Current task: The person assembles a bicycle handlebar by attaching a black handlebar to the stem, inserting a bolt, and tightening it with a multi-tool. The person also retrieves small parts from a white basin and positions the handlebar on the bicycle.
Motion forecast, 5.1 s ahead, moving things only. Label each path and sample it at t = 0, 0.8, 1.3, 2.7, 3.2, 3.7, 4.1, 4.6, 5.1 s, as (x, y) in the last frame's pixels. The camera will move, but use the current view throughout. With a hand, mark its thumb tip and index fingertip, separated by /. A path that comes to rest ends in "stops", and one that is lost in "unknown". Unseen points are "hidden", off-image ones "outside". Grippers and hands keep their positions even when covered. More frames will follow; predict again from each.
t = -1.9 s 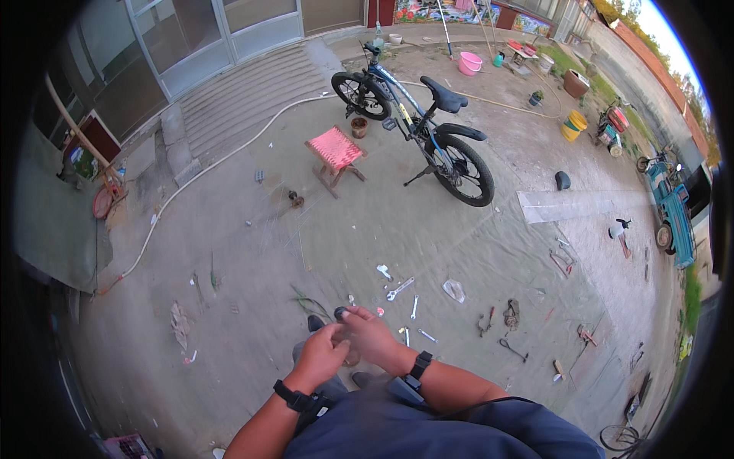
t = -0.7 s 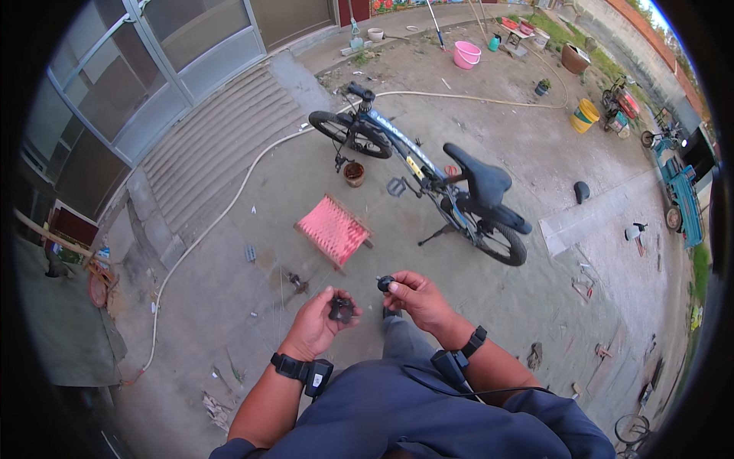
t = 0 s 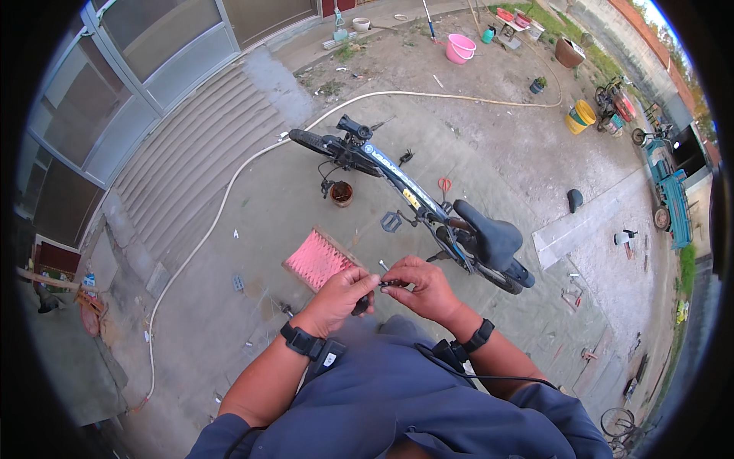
round black stem cap with bolt: (390, 281) (367, 179) (368, 152) (371, 150) (369, 150) stops
black stem clamp faceplate: (361, 304) (359, 200) (365, 172) hidden hidden hidden hidden hidden hidden
left hand: (375, 276)/(374, 287) (360, 179)/(363, 181) (363, 154)/(363, 156) (367, 156)/(365, 158) (366, 160)/(365, 160) (364, 157)/(364, 158) stops
right hand: (387, 291)/(385, 278) (374, 186)/(371, 179) (392, 151)/(384, 146) (380, 152)/(380, 147) (378, 152)/(375, 147) (375, 158)/(373, 150) (371, 158)/(371, 152) (368, 158)/(370, 153) (368, 155)/(370, 145)

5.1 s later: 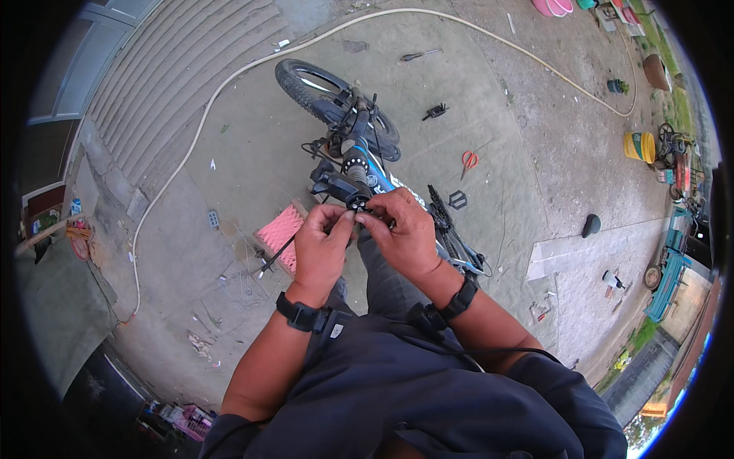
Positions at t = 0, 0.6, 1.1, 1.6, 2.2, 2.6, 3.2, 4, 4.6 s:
round black stem cap with bolt: (358, 208) (358, 202) (362, 194) (369, 184) (374, 189) stops
black stem clamp faceplate: hidden hidden (311, 274) (281, 337) (280, 352) (278, 357) hidden hidden hidden
left hand: (349, 214)/(347, 214) (350, 207)/(347, 209) (331, 272)/(327, 269) (279, 319)/(278, 318) (274, 336)/(274, 336) (272, 340)/(272, 340) (271, 343)/(271, 343) (272, 346)/(273, 346) unknown
right hand: (362, 219)/(369, 203) (367, 222)/(363, 210) (361, 210)/(373, 200) (373, 196)/(378, 190) (376, 198)/(381, 190) (378, 196)/(381, 188) (380, 195)/(384, 187) (386, 192)/(383, 180) (387, 190)/(384, 182)

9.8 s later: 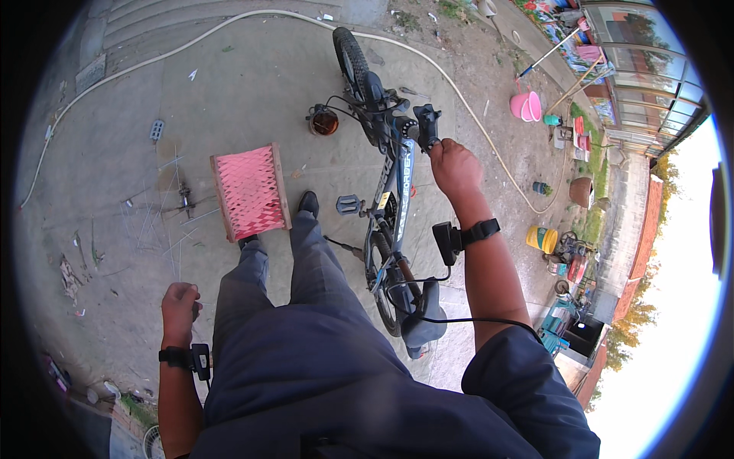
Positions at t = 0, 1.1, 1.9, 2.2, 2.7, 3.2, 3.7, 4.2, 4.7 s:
black stem clamp faceplate: hidden (183, 301) (260, 258) (279, 263) (300, 298) (231, 291) (214, 297) (182, 346) (172, 380)
left hand: (192, 286)/(192, 289) (182, 276)/(181, 278) (273, 238)/(266, 241) (285, 236)/(284, 247) (282, 297)/(298, 275) (224, 295)/(218, 277) (220, 315)/(216, 304) (283, 362)/(283, 359) (273, 374)/(275, 369)
right hand: (437, 147)/(444, 152) (450, 169)/(448, 181) (416, 274)/(405, 279) (418, 270)/(409, 273) (421, 253)/(417, 248) (246, 298)/(214, 285) (222, 295)/(204, 302) (186, 347)/(178, 345) (170, 381)/(172, 381)

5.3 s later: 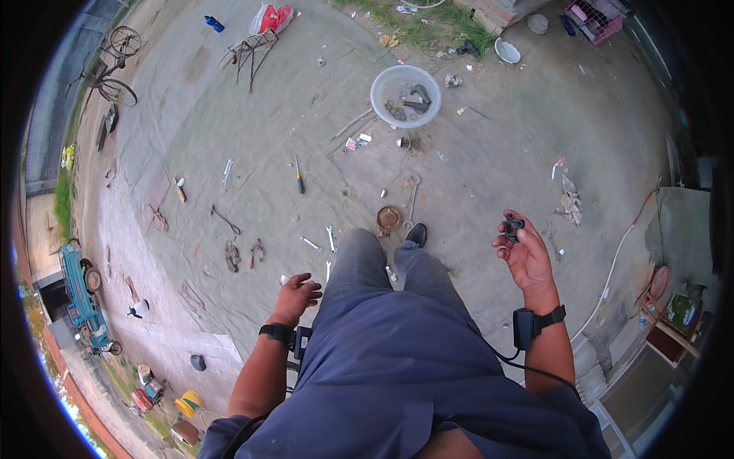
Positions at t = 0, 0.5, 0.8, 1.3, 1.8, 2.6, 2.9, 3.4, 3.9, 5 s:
black stem clamp faceplate: (512, 228) (492, 130) (415, 117) (398, 129) (387, 127) (384, 110) stops
black horned handlebar grip: (415, 106) (415, 106) (415, 106) (415, 106) (415, 106) (412, 112) (431, 102) (433, 105) (429, 112) (447, 92)
black horned handlebar grip: (421, 92) (421, 92) (421, 92) (421, 92) (421, 92) (421, 92) (421, 92) (421, 92) (422, 98) (439, 84)
left hand: (311, 284)/(309, 276) (310, 194)/(311, 194) (340, 123)/(345, 133) (395, 121)/(402, 128) (388, 122)/(393, 128) (383, 108)/(388, 111) stops
right hand: (517, 231)/(507, 213) (494, 133)/(486, 119) (414, 121)/(416, 111) (397, 134)/(393, 119) (412, 124)/(413, 116) (419, 119)/(418, 114) (431, 106)/(432, 107) (429, 108)/(435, 108) (425, 112)/(433, 110) (441, 93)/(445, 93)

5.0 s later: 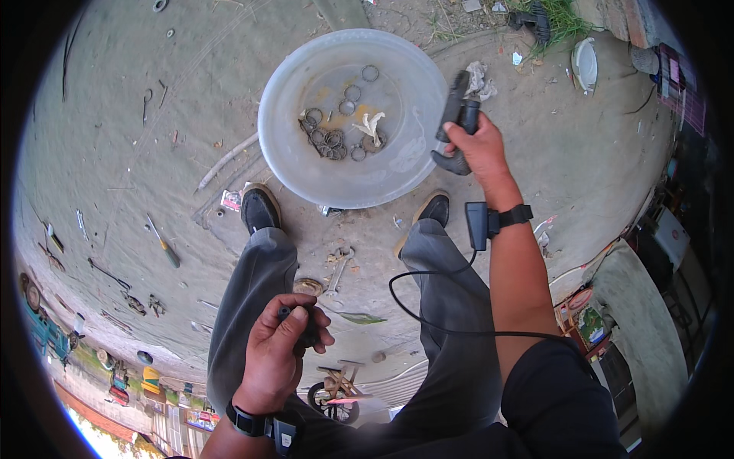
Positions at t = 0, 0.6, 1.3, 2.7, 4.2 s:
black stem clamp faceplate: (302, 326) (298, 321) (291, 316) (139, 416) hidden
black horned handlebar grip: (463, 138) (464, 158) hidden (555, 313) hidden
black horned handlebar grip: (453, 106) (458, 133) hidden (576, 271) hidden
left hand: (299, 311)/(311, 300) (269, 300)/(302, 293) (255, 298)/(293, 282) (115, 402)/(125, 395) unknown
right hand: (446, 125)/(453, 122) (452, 152)/(463, 148) (418, 118)/(424, 104) (578, 348)/(588, 276) unknown

